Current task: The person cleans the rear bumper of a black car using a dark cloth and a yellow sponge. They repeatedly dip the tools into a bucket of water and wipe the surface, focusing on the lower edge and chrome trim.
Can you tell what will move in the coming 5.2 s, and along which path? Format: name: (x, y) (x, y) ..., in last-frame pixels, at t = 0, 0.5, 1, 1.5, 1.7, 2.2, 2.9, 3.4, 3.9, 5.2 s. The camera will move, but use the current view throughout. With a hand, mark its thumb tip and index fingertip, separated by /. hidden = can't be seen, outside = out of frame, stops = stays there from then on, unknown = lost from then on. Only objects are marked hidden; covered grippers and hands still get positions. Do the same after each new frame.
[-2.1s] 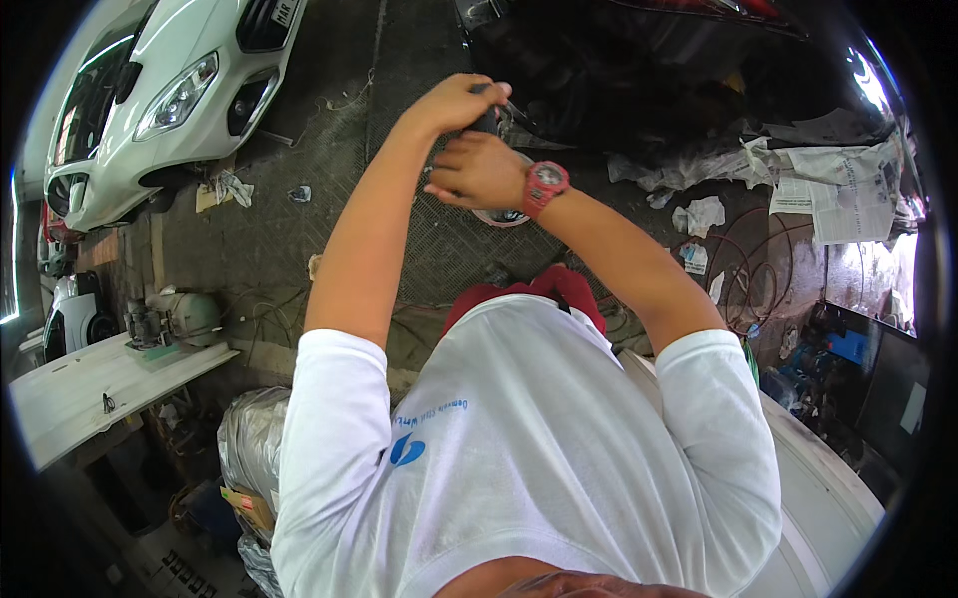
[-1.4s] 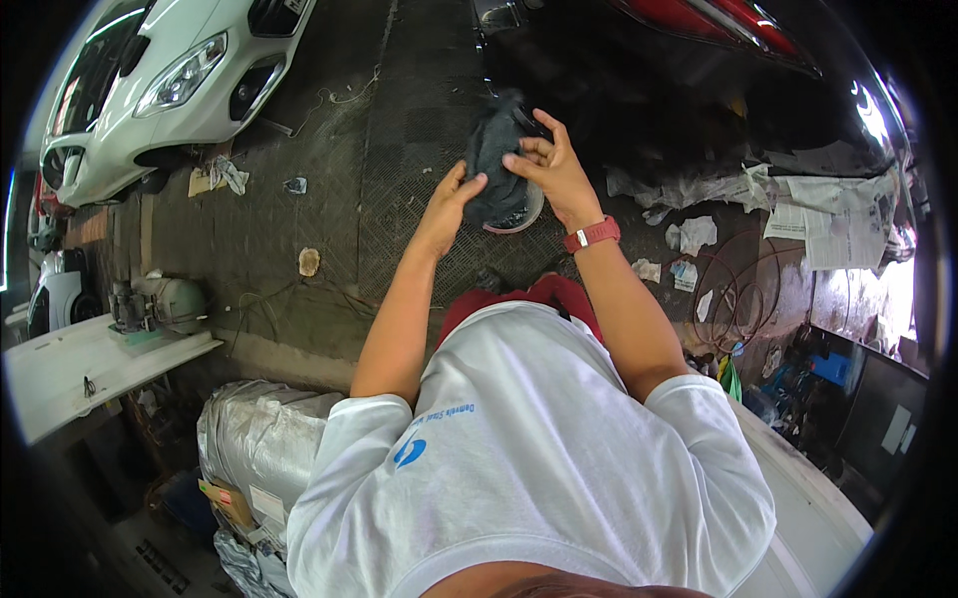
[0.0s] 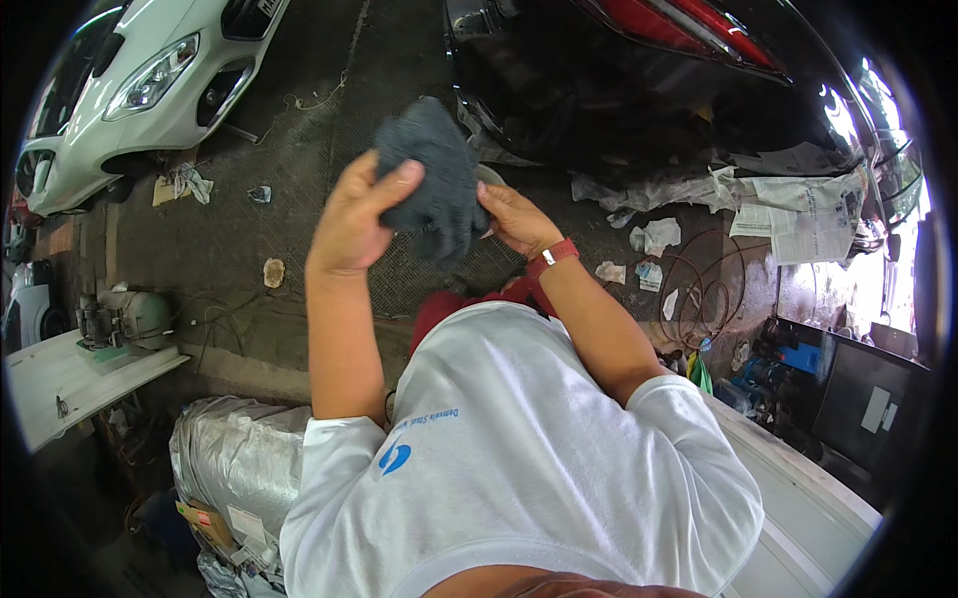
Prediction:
dark grey cloth: (431, 179) (501, 165) (582, 208) (644, 180) (627, 165) (572, 83) (528, 47) (474, 52) (472, 40) (462, 85)
left hand: (409, 166)/(427, 153) (409, 163)/(402, 137) (509, 210)/(480, 189) (618, 160)/(593, 158) (574, 169)/(592, 164) (553, 50)/(543, 39) (544, 17)/(524, 8) (488, 48)/(486, 40) (495, 33)/(487, 19) (472, 79)/(458, 64)
right hand: (481, 180)/(458, 186) (641, 117)/(590, 106) (649, 210)/(642, 186) (661, 140)/(646, 131) (635, 155)/(620, 144) (699, 51)/(681, 11) outside (690, 26)/outside (708, 32)/outside (700, 4)/outside

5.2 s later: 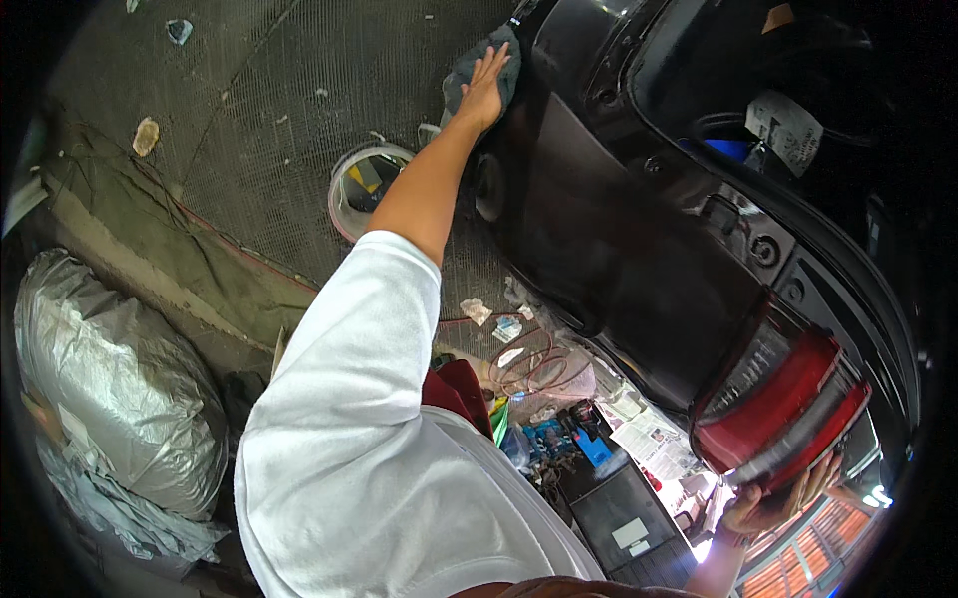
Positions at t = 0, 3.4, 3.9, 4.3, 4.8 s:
dark grey cloth: (482, 78) (663, 368) (672, 384) (575, 308) (593, 330)
left hand: (501, 81)/(505, 47) (684, 404)/(698, 403) (724, 418)/(726, 404) (614, 327)/(581, 302) (642, 340)/(618, 312)

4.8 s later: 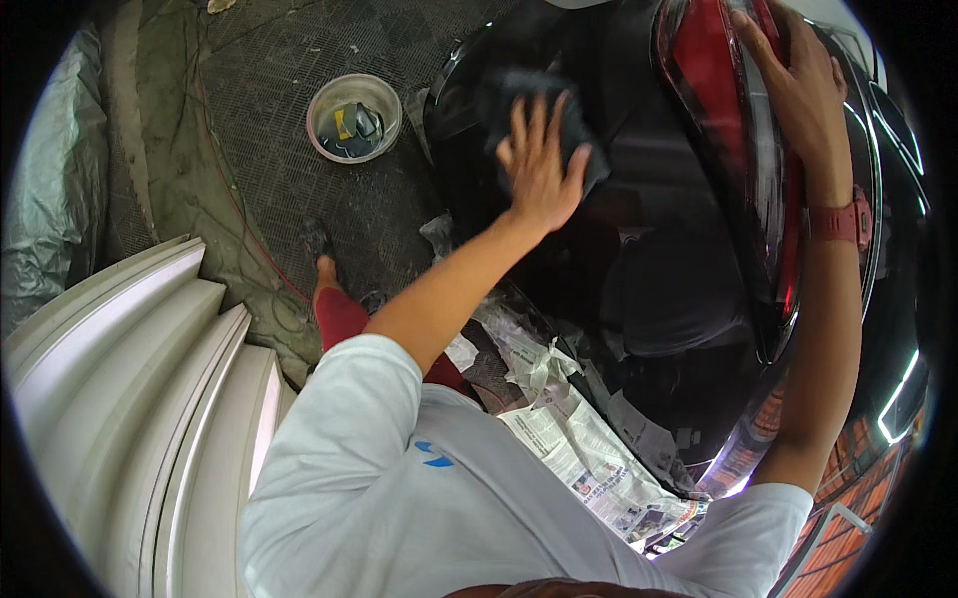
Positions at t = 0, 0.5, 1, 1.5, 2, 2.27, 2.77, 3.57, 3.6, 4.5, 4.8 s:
dark grey cloth: (539, 135) (508, 117) (439, 110) (471, 141) (438, 140) (481, 121) (560, 48) (451, 212) (448, 223) (394, 355) (280, 276)
left hand: (595, 160)/(568, 105) (550, 134)/(522, 97) (452, 106)/(445, 100) (505, 150)/(482, 133) (454, 147)/(443, 137) (491, 175)/(506, 144) (619, 63)/(620, 36) (448, 174)/(444, 163) (441, 191)/(439, 174) (342, 280)/(359, 292) (330, 240)/(304, 262)
right hand: (748, 27)/(782, 16) (759, 61)/(784, 21) (800, 87)/(817, 55) (788, 81)/(814, 51) (790, 80)/(812, 49) (783, 80)/(807, 49) (772, 77)/(802, 46) (773, 70)/(790, 36) (775, 68)/(791, 38) (468, 372)/(437, 340) (129, 346)/(136, 277)

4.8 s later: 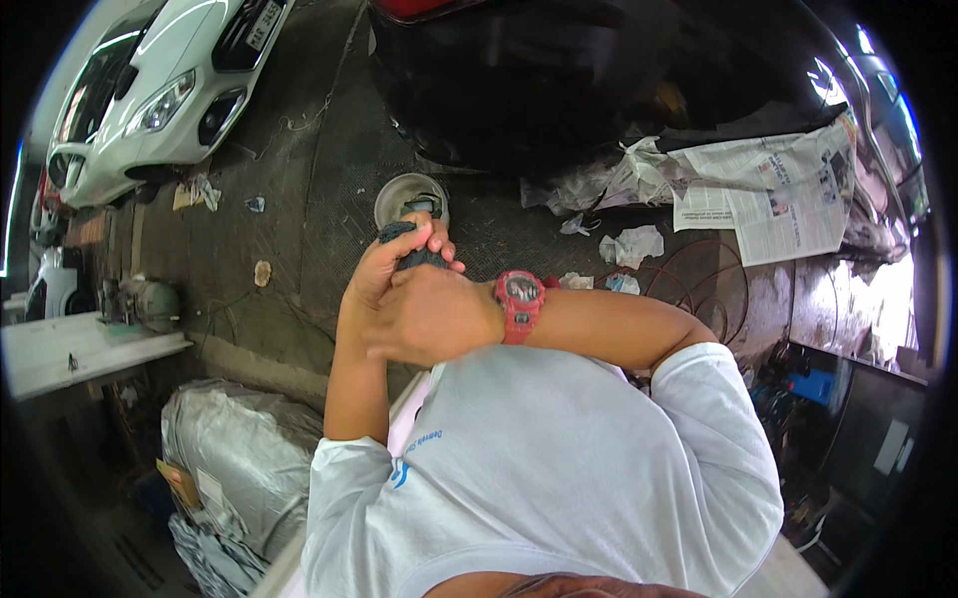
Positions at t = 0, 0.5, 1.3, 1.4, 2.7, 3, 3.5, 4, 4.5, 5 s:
dark grey cloth: (415, 248) (294, 262) (117, 411) (147, 370) (230, 248) (292, 234) (340, 238) (377, 202) (394, 184) (399, 233)
left hand: (411, 215)/(416, 234) (258, 248)/(275, 240) (118, 362)/(104, 374) (136, 339)/(129, 348) (234, 257)/(230, 250) (279, 256)/(285, 247) (314, 229)/(335, 219) (289, 238)/(296, 232) (315, 263)/(308, 251) (318, 247)/(340, 228)
right hand: (387, 356)/(367, 324) (319, 257)/(311, 241) (114, 426)/(127, 432) (143, 405)/(158, 407) (241, 252)/(227, 236) (294, 215)/(305, 202) (352, 224)/(357, 219) (473, 152)/(474, 154) (506, 80)/(492, 97) (459, 177)/(432, 184)

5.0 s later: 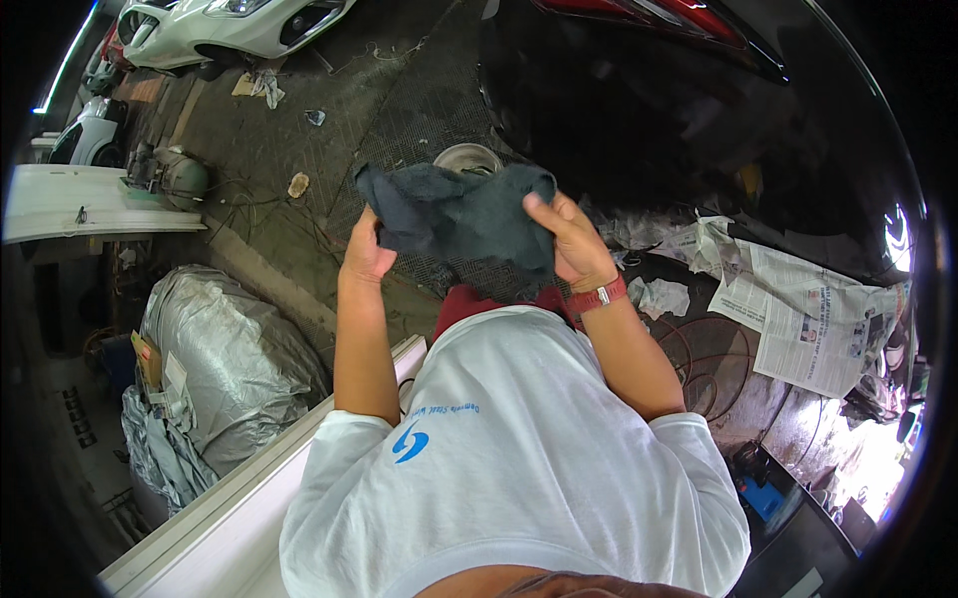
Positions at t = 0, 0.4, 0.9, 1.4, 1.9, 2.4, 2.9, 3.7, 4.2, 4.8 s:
dark grey cloth: (458, 215) (495, 209) (517, 250) (553, 212) (524, 190) (547, 37) (526, 20) (490, 70) (520, 93) (490, 59)
left hand: (369, 196)/(398, 184) (412, 206)/(435, 208) (445, 252)/(455, 238) (474, 185)/(461, 187) (480, 202)/(507, 201) (570, 25)/(539, 18) outside (491, 51)/(489, 51) (542, 74)/(518, 87) (509, 52)/(497, 49)
right hand: (541, 189)/(510, 181) (566, 218)/(586, 188) (589, 275)/(589, 257) (639, 186)/(641, 188) (518, 238)/(509, 206) (601, 0)/outside outside outside unknown

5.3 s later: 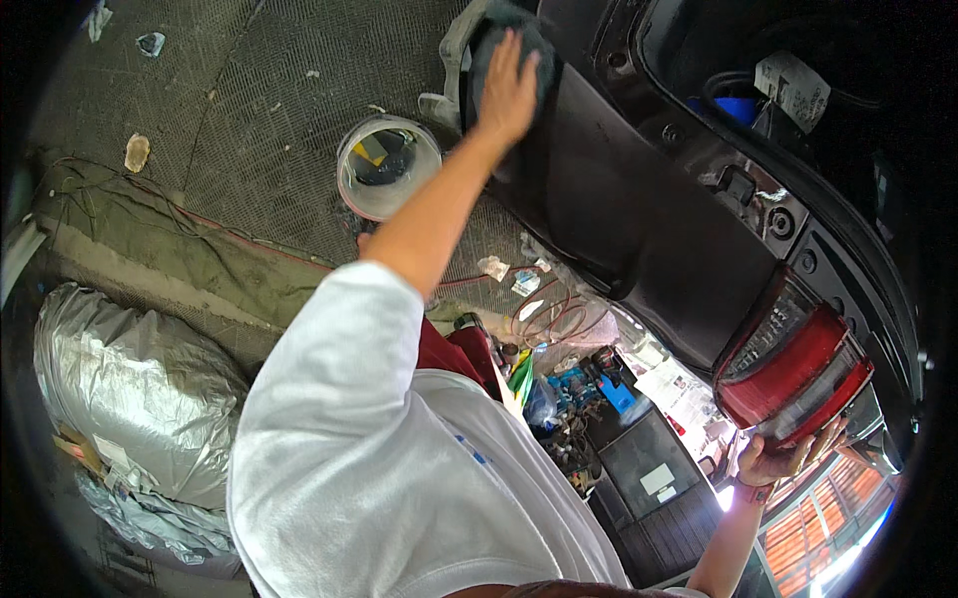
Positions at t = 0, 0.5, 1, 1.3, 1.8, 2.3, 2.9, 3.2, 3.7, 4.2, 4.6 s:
dark grey cloth: (512, 63) (504, 226) (480, 47) (566, 109) (528, 316) (358, 364) (644, 378) (642, 327) (656, 171) (660, 255) (637, 303)
left hand: (540, 63)/(517, 37) (494, 203)/(488, 195) (496, 45)/(489, 25) (604, 145)/(610, 90) (517, 297)/(532, 290) (375, 311)/(380, 305) (357, 147)/(360, 120) (383, 133)/(390, 109) (372, 129)/(383, 106) (376, 126)/(388, 102) (369, 120)/(383, 97)
right hand: (758, 438)/(812, 438) (772, 441)/(817, 453) (764, 444)/(820, 449) (757, 427)/(820, 413) (699, 442)/(741, 449) (404, 358)/(375, 337) (626, 402)/(656, 406) (674, 353)/(716, 372) (576, 92)/(630, 87) (644, 193)/(694, 241) (651, 312)/(669, 343)

